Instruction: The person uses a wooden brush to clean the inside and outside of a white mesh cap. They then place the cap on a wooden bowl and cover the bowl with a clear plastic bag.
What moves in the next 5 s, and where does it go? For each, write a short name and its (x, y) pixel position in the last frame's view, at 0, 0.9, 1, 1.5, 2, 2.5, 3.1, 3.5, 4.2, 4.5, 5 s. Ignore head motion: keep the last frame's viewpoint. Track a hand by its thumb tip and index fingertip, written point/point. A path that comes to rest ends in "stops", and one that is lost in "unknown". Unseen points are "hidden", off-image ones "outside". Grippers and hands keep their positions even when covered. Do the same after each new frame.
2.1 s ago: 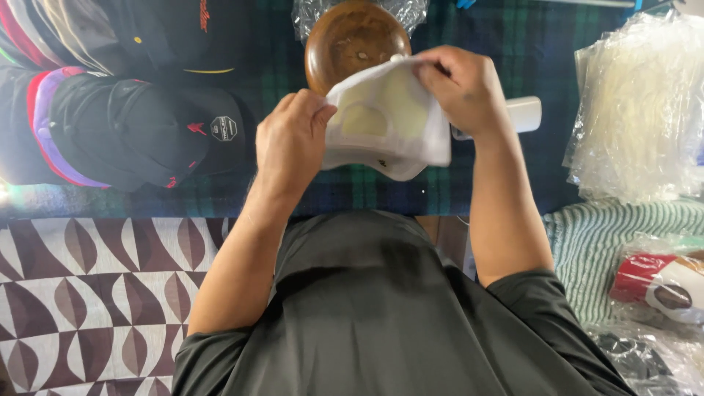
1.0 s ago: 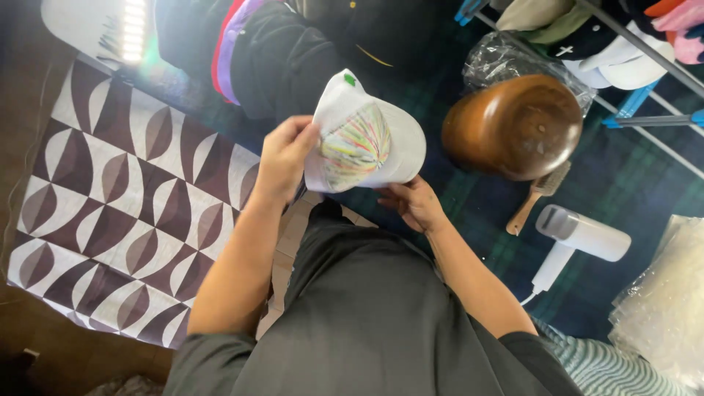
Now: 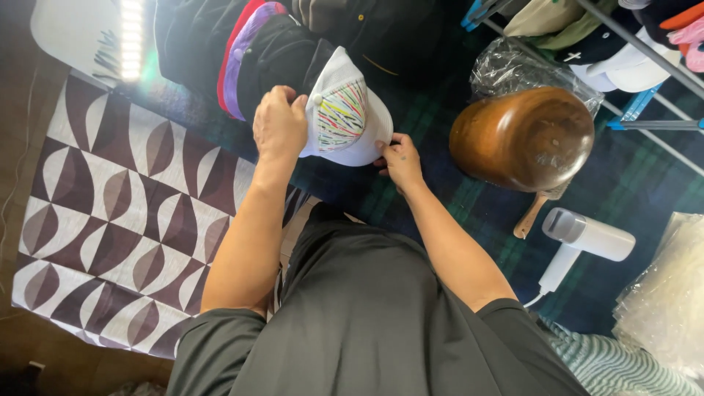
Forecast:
white mesh cap with colorful streaks: (345, 112) (338, 104) (336, 104) (339, 104) (365, 113) stops
clear plastic bag: (526, 69) (526, 69) (526, 69) (526, 69) (526, 69) (526, 69) (544, 80) (611, 79) (578, 149) (563, 161) (494, 155)
left hand: (301, 98)/(292, 96) (302, 107)/(289, 104) (294, 101)/(287, 106) (279, 104)/(277, 108) (318, 119)/(309, 112) (565, 144)/(544, 98) (557, 131)/(540, 88) (565, 75)/(537, 37) (576, 136)/(575, 115) (486, 216)/(489, 199) (414, 215)/(413, 202)
right hand: (377, 142)/(389, 138) (371, 132)/(380, 133) (373, 132)/(381, 132) (380, 137)/(394, 124) (411, 169)/(417, 157) (606, 136)/(626, 133) (644, 106)/(654, 98) outside outside (649, 327)/(656, 325) (605, 206)/(595, 188)

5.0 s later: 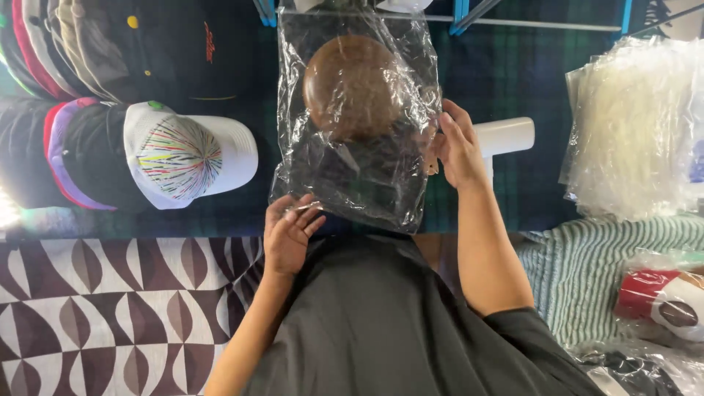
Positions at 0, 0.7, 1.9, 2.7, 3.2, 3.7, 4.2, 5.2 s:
clear plastic bag: (355, 119) (349, 122) (346, 117) (356, 119) (346, 119) (366, 126) (358, 135) (365, 122)
left hand: (292, 212)/(287, 201) (287, 235)/(283, 228) (244, 36)/(245, 46) (277, 148)/(280, 152) (288, 177)/(289, 171) (295, 193)/(290, 172) (288, 191)/(286, 187) (297, 171)/(292, 149)
right hand: (447, 114)/(445, 101) (427, 68)/(432, 41) (436, 23)/(418, 25) (426, 134)/(427, 135) (420, 170)/(415, 157) (448, 159)/(435, 153) (424, 179)/(427, 176) (428, 160)/(428, 152)

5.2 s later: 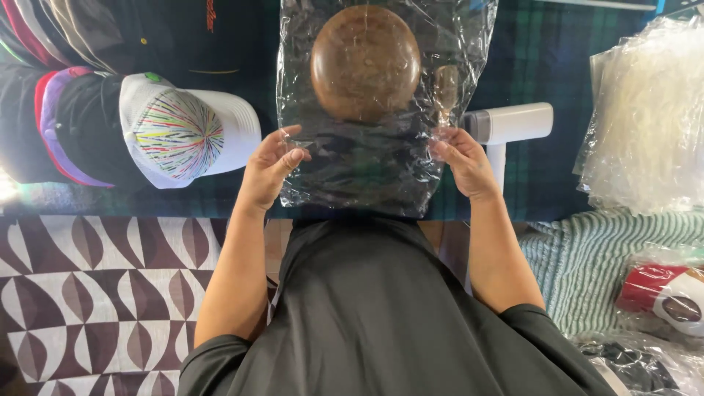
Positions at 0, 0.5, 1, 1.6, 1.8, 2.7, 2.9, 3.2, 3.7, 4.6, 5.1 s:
clear plastic bag: (374, 101) (391, 82) (431, 159) (362, 40) (360, 47) (364, 53) (363, 58) (363, 69) (362, 76) (361, 64) (354, 68)
left hand: (302, 152)/(296, 128) (304, 182)/(301, 169) (279, 303)/(240, 238) (266, 3)/(257, 39) (269, 28)/(275, 54) (279, 51)/(280, 62) (282, 68)/(282, 85) (276, 52)/(247, 44) (280, 10)/(270, 21) (271, 51)/(265, 67) (375, 66)/(367, 11)
right hand: (439, 144)/(440, 135) (483, 150)/(485, 142) (640, 223)/(682, 197) (459, 16)/outside outside (449, 93)/(445, 93) (444, 97)/(445, 94) (431, 115)/(443, 97) outside/(462, 1) (446, 69)/(448, 78) (437, 62)/(479, 29)

